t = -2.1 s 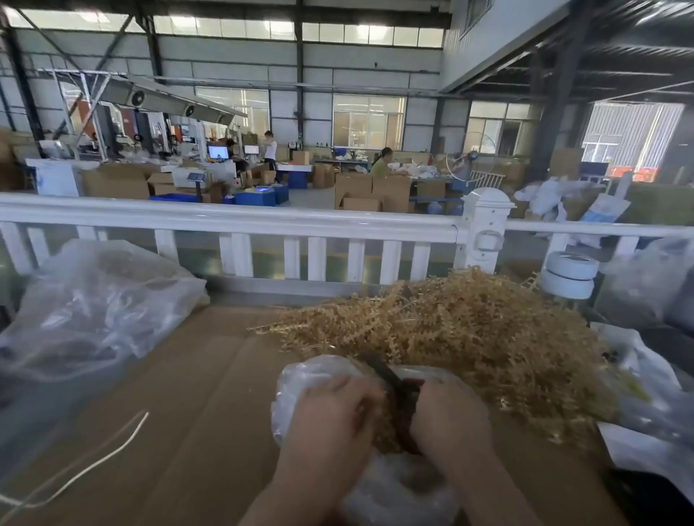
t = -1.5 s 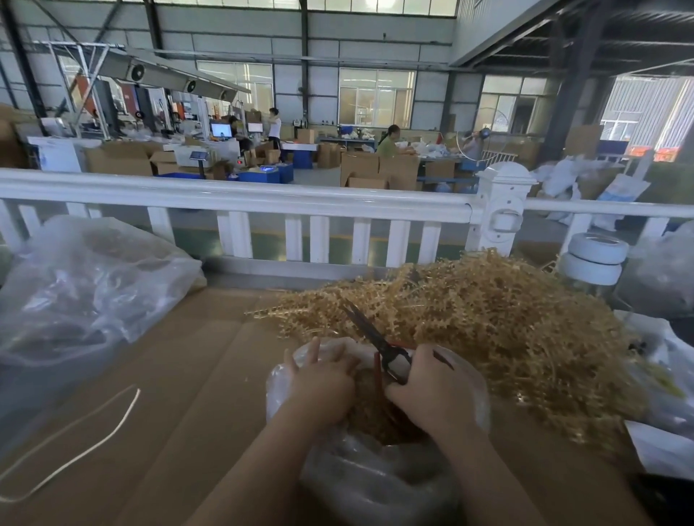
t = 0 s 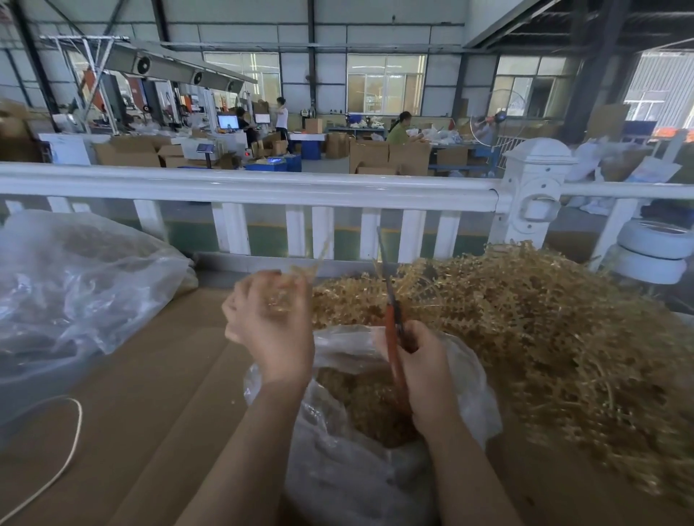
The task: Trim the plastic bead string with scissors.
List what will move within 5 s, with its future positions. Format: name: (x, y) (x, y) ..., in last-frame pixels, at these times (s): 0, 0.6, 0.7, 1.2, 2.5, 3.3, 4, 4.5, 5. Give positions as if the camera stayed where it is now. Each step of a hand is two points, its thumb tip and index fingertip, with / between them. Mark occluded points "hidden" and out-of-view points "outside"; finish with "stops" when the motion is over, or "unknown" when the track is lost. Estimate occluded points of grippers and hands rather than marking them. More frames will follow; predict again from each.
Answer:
red-handled scissors: (394, 314) (438, 307) (441, 304) (454, 304) (415, 309) (378, 339) (370, 344) stops
gold plastic bead sprig: (295, 282) (360, 316) (362, 317) (364, 309) (355, 338) (325, 327) (328, 323) stops
left hand: (308, 273)/(299, 289) (351, 334)/(333, 293) (342, 317)/(320, 294) (350, 328)/(343, 328) (376, 352)/(368, 345) (333, 323)/(325, 318) (334, 323)/(333, 315) (334, 322)/(326, 313) (339, 324)/(333, 318)
right hand: (371, 330)/(383, 341) (387, 327)/(404, 333) (386, 324)/(406, 329) (403, 314)/(408, 321) (373, 340)/(393, 334) (351, 368)/(386, 347) (345, 373)/(395, 365) (344, 377)/(383, 368) (346, 372)/(391, 366)

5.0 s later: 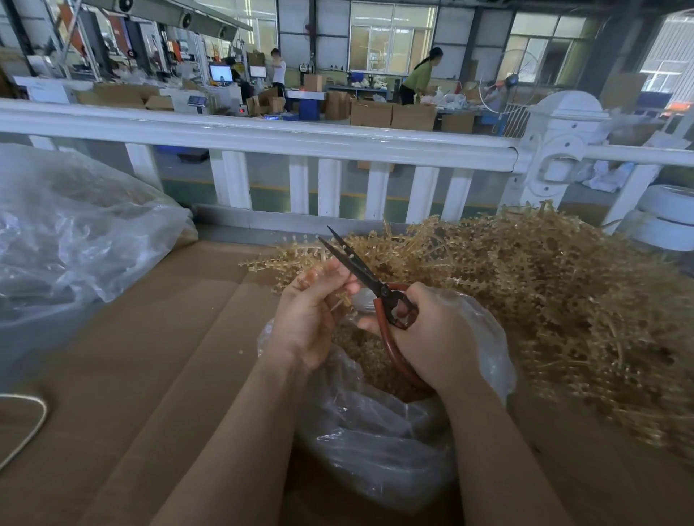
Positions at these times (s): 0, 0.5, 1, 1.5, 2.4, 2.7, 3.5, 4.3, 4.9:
gold plastic bead sprig: (342, 271) (342, 271) (333, 258) (336, 263) (336, 266) (338, 269) (319, 274) (317, 280) (318, 282)
left hand: (354, 274)/(347, 269) (350, 277)/(345, 273) (342, 266)/(342, 270) (346, 270)/(354, 272) (347, 276)/(355, 274) (346, 280)/(352, 277) (335, 279)/(327, 274) (334, 272)/(337, 273) (331, 271)/(334, 280)
right hand: (361, 324)/(404, 320) (360, 323)/(404, 320) (357, 329)/(382, 314) (359, 324)/(403, 321) (348, 323)/(395, 322) (350, 323)/(394, 320) (355, 331)/(394, 322) (357, 328)/(392, 318) (358, 330)/(384, 310)

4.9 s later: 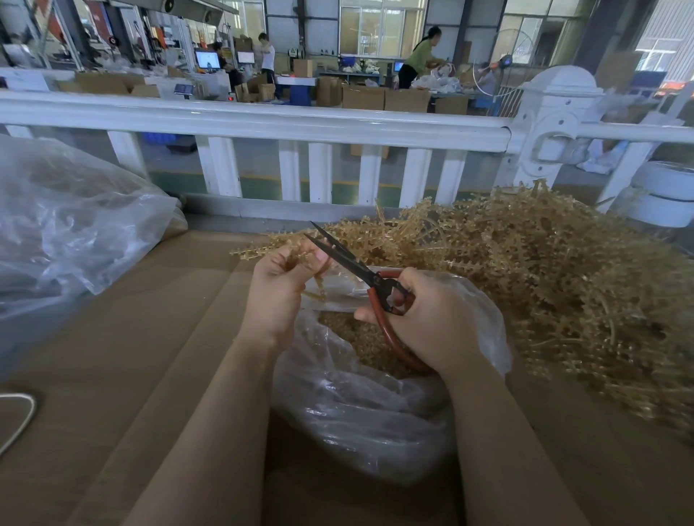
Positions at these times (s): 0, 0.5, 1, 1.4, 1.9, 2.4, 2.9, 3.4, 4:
red-handled scissors: (380, 284) (378, 283) (377, 283) (377, 283) (379, 282) (379, 283) (379, 283) (388, 269) (421, 252)
gold plastic bead sprig: (312, 265) (320, 269) (325, 274) (323, 280) (332, 278) (332, 274) (342, 282) (348, 282) (350, 274)
left hand: (326, 253)/(329, 261) (336, 260)/(340, 269) (336, 267)/(342, 271) (328, 264)/(337, 267) (334, 264)/(342, 265) (334, 264)/(339, 272) (334, 266)/(339, 272) (341, 264)/(342, 277) (359, 268)/(333, 238)
right hand: (355, 312)/(380, 292) (355, 312)/(381, 292) (356, 313)/(392, 303) (353, 313)/(388, 304) (360, 299)/(399, 300) (365, 296)/(396, 304) (367, 295)/(400, 306) (362, 291)/(394, 296) (387, 285)/(402, 278)

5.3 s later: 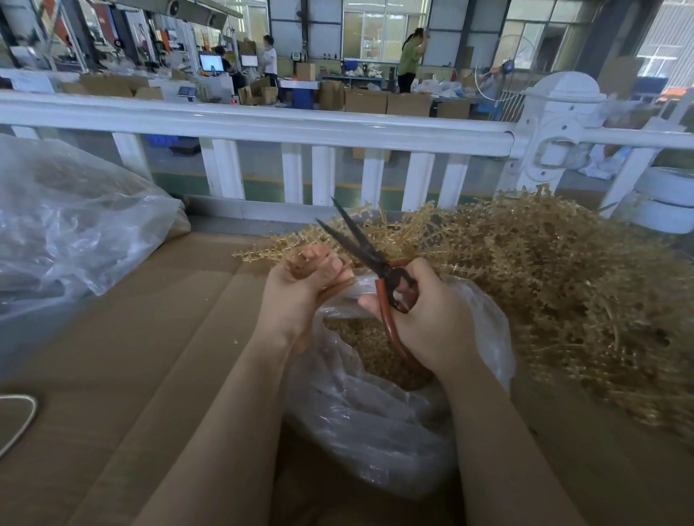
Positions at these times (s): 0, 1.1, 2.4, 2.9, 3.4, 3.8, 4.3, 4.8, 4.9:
gold plastic bead sprig: (320, 258) (306, 229) (340, 237) (346, 241) (346, 242) (345, 242) (344, 243) (294, 233) (296, 231)
left hand: (340, 265)/(331, 258) (338, 262)/(332, 253) (338, 267)/(346, 270) (347, 270)/(352, 273) (344, 268)/(352, 271) (347, 268)/(350, 271) (346, 269)/(352, 275) (312, 253)/(315, 249) (310, 253)/(315, 249)
right hand: (359, 299)/(396, 290) (359, 308)/(404, 304) (357, 308)/(397, 299) (358, 305)/(401, 297) (358, 307)/(403, 304) (358, 310)/(398, 303) (356, 310)/(398, 307) (358, 308)/(397, 309) (366, 299)/(404, 306)

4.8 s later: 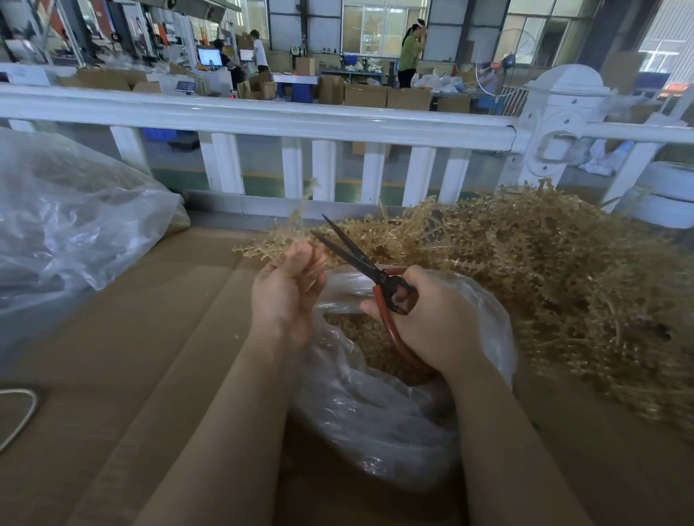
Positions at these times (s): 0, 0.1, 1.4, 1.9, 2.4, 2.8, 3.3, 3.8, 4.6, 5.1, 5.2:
red-handled scissors: (386, 282) (391, 276) (422, 251) (418, 252) (405, 255) (385, 276) stops
gold plastic bead sprig: (295, 228) (297, 226) (377, 268) (371, 258) (370, 251) (352, 256) (347, 271) (352, 272) (344, 274) stops
left hand: (313, 248)/(317, 244) (312, 248)/(316, 244) (369, 288)/(377, 293) (370, 272)/(378, 273) (365, 267)/(366, 271) (347, 253)/(349, 268) (340, 257)/(343, 255) (346, 261)/(349, 260) (343, 259)/(343, 256) (339, 256)/(338, 248) (337, 257)/(334, 242)
right hand: (360, 304)/(399, 304) (368, 294)/(406, 302) (390, 275)/(400, 267) (384, 273)/(395, 264) (376, 278)/(396, 274) (357, 299)/(390, 287) (357, 300)/(398, 290) stops

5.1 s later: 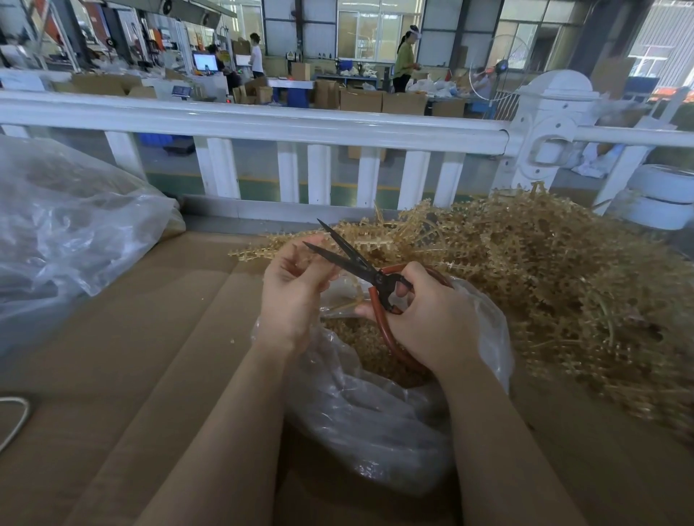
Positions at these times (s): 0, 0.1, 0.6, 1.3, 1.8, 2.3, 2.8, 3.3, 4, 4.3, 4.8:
red-handled scissors: (383, 282) (383, 283) (383, 282) (395, 268) (382, 279) (382, 280) (382, 280) (380, 272) (426, 250) (407, 251) (383, 276)
gold plastic bead sprig: (337, 278) (337, 278) (331, 268) (331, 259) (351, 263) (355, 263) (355, 262) (355, 264) (382, 264) (355, 243) (325, 240)
left hand: (334, 259)/(333, 250) (332, 259)/(329, 245) (317, 253)/(327, 250) (314, 247)/(316, 249) (337, 263)/(344, 262) (336, 260)/(345, 264) (338, 257)/(346, 251) (337, 255)/(341, 257) (370, 284)/(373, 292) (347, 257)/(355, 257) (334, 253)/(334, 242)
right hand: (354, 304)/(397, 297) (354, 305)/(395, 296) (353, 306)/(391, 295) (367, 292)/(397, 279) (354, 302)/(394, 293) (356, 298)/(400, 297) (357, 298)/(395, 296) (355, 293)/(368, 289) (396, 267)/(399, 273) (375, 271)/(394, 268) (352, 302)/(387, 283)

